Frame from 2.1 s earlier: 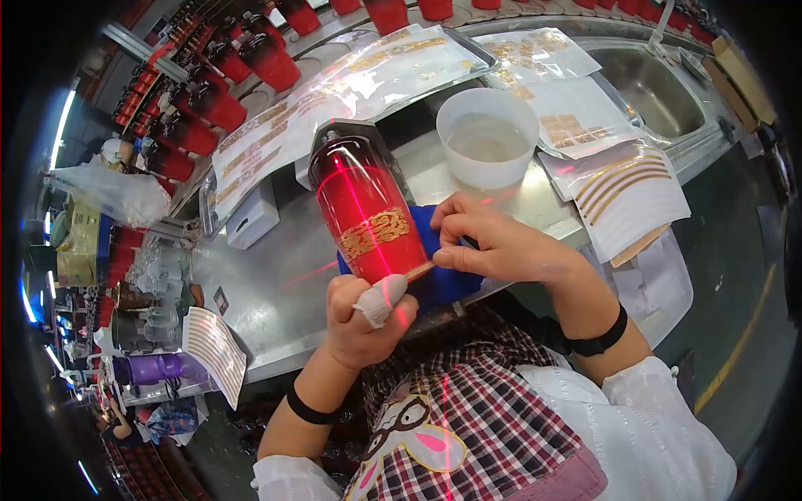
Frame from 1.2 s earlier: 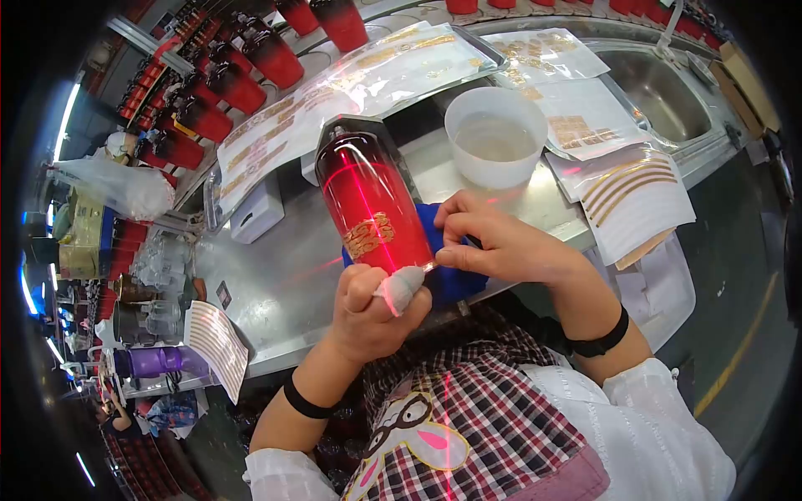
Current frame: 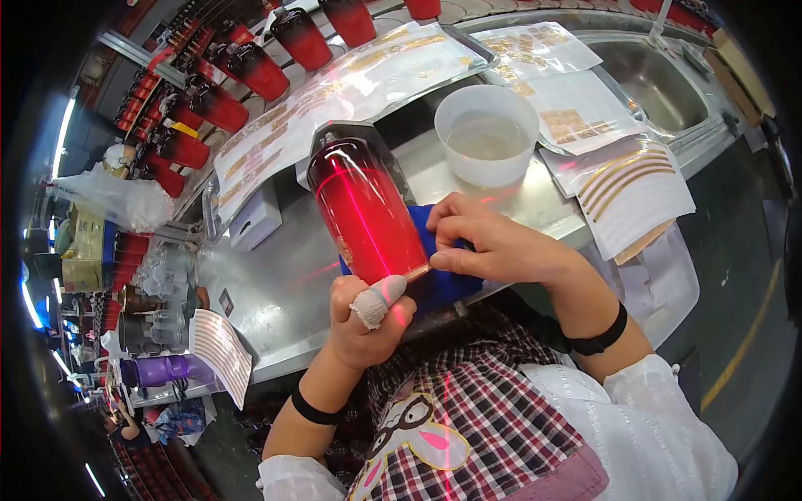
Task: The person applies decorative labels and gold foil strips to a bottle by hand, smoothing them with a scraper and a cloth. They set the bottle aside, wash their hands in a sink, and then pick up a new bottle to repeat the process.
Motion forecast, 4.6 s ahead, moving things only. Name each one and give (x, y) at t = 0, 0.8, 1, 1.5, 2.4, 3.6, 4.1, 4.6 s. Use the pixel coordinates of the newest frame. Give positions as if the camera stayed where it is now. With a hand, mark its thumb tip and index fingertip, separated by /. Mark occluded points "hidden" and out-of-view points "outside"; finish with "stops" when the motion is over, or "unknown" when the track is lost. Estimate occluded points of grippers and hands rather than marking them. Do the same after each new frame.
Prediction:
thin gold foil strip: (416, 273) (424, 268) (416, 274) (400, 282) (393, 285) stops
dark green scraper: (462, 244) (462, 244) (462, 243) (481, 231) (443, 273) (413, 267) (423, 265) (428, 268)
left hand: (400, 307)/(411, 304) (406, 301)/(415, 301) (400, 308)/(410, 304) (397, 283)/(361, 240) (376, 290)/(344, 249) (385, 319)/(378, 302) (393, 291)/(353, 252) (401, 280)/(340, 236)
right hand: (437, 267)/(454, 259) (434, 266)/(451, 258) (434, 265)/(452, 257) (461, 241)/(442, 200) (449, 300)/(410, 273) (401, 261)/(405, 239) (410, 257)/(421, 237) (412, 255)/(421, 240)

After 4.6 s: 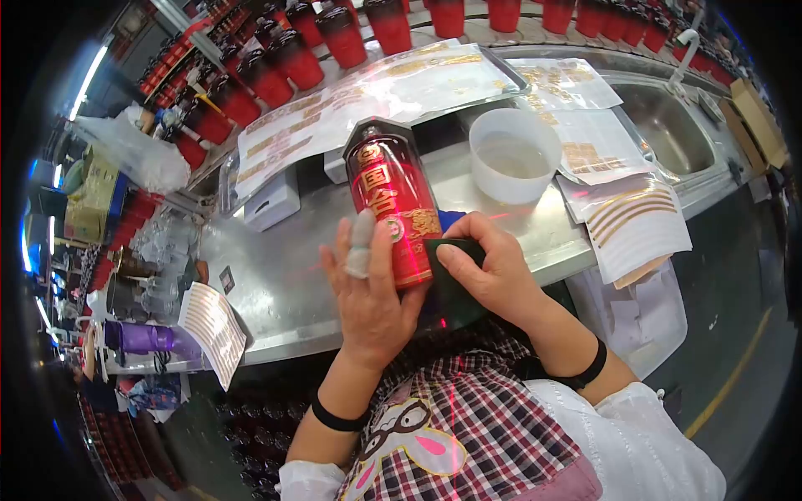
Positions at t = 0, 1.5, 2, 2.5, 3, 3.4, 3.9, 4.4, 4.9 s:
thin gold foil strip: (415, 279) (431, 275) (432, 274) (429, 276) (428, 276) (430, 275) (427, 276) (417, 282) (416, 280)
square gold character decal: hidden (613, 157) (613, 157) (613, 157) (624, 129) (629, 129) (549, 99) (492, 150) (384, 196)
left hand: (425, 274)/(378, 221) (431, 275)/(403, 227) (428, 274)/(399, 226) (425, 276)/(395, 230) (422, 277)/(395, 232) (423, 278)/(399, 232) (428, 278)/(403, 234) (421, 284)/(357, 231) (422, 284)/(356, 226)
right hand: (441, 252)/(449, 240) (607, 227)/(592, 202) (632, 168)/(612, 166) (635, 152)/(614, 139) (633, 142)/(624, 134) (628, 128)/(637, 135) (553, 97)/(553, 97) (510, 147)/(506, 144) (403, 190)/(408, 177)

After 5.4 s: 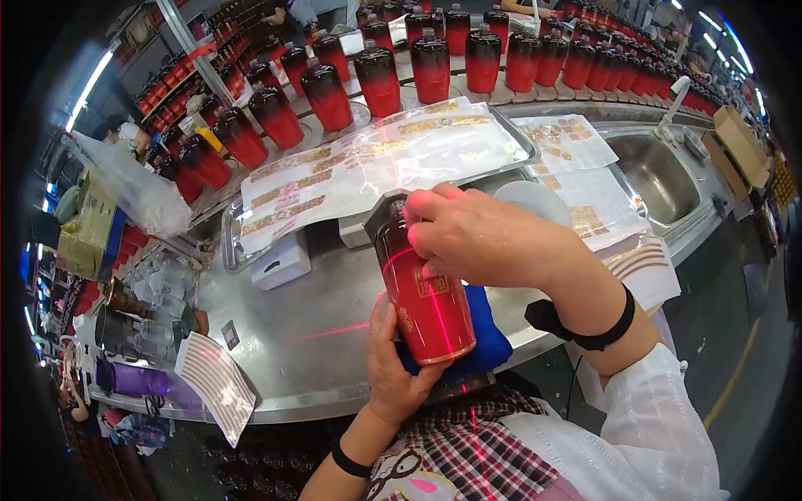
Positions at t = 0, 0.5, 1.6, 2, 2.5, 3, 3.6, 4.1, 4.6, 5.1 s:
dark green scraper: hidden hidden hidden hidden hidden hidden (427, 219) (452, 277) (478, 242) (460, 343)
square gold character decal: (432, 281) (421, 281) (423, 262) stops
left hand: (452, 362)/(389, 304) (404, 287)/(368, 249) (403, 264)/(376, 237) (404, 266)/(377, 237) (407, 265)/(377, 236) (413, 269)/(376, 237) (412, 266)/(378, 236) (409, 267)/(376, 237) (435, 309)/(403, 243) (398, 310)/(363, 261)
right hand: (432, 266)/(432, 246) (453, 311)/(435, 268) (451, 302)/(436, 252) (449, 304)/(435, 255) (453, 298)/(440, 249) (452, 299)/(437, 252) (426, 235)/(425, 215) (452, 277)/(446, 261) (467, 234)/(470, 217) (447, 329)/(451, 318)

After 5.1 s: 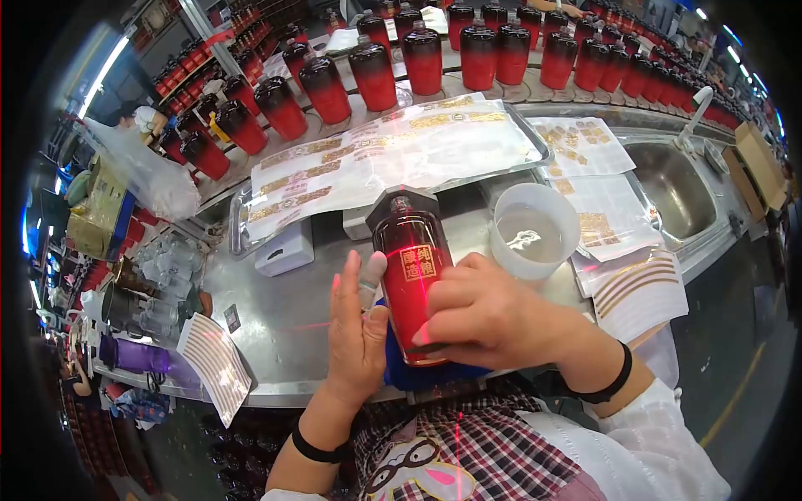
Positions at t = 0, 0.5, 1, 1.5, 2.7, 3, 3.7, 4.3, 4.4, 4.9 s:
red and black bottle with gold decoration: (416, 281) (427, 282) (424, 281) (414, 279) outside outside outside outside hidden hidden
thin gold foil strip: (426, 362) (446, 356) (442, 358) (424, 361) hidden hidden hidden hidden hidden hidden
dark green scraper: (446, 349) (494, 284) (439, 272) hidden (346, 459) (324, 480) (329, 481) (333, 482) (324, 470) (439, 438)
left hand: (388, 309)/(358, 257) (425, 310)/(413, 241) (412, 333)/(400, 273) (370, 209)/(405, 216) outside outside outside outside outside (182, 437)/(177, 419)
right hand: (435, 333)/(439, 323) (490, 266)/(492, 257) (436, 270)/(436, 250) (418, 344)/(418, 334) (336, 451)/(322, 454) (312, 474)/(303, 474) (317, 476)/(311, 472) (325, 476)/(315, 473) (331, 470)/(319, 472) (384, 462)/(359, 463)

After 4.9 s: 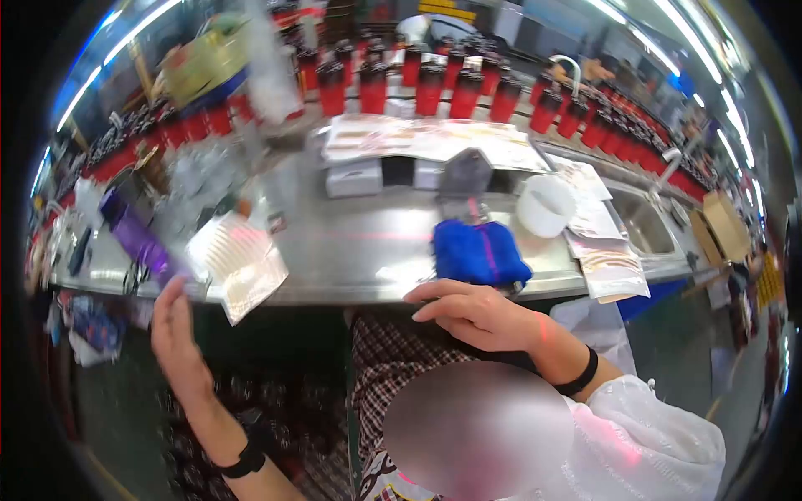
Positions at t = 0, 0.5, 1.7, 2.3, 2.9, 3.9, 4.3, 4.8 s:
dark green scraper: (478, 324) (606, 237) hidden hidden hidden hidden hidden hidden
plain red and black bottle: hidden (335, 80) (463, 201) (472, 200) (478, 201) (469, 204) (466, 205) (439, 213)
left hand: (176, 299)/(178, 280) (353, 51)/(344, 54) (415, 130)/(431, 138) (444, 143)/(450, 155) (470, 206)/(450, 179) unknown
right hand: (442, 322)/(421, 318) (597, 242)/(594, 226) (506, 260)/(511, 201) (490, 249)/(503, 195) (539, 220)/(551, 194) unknown

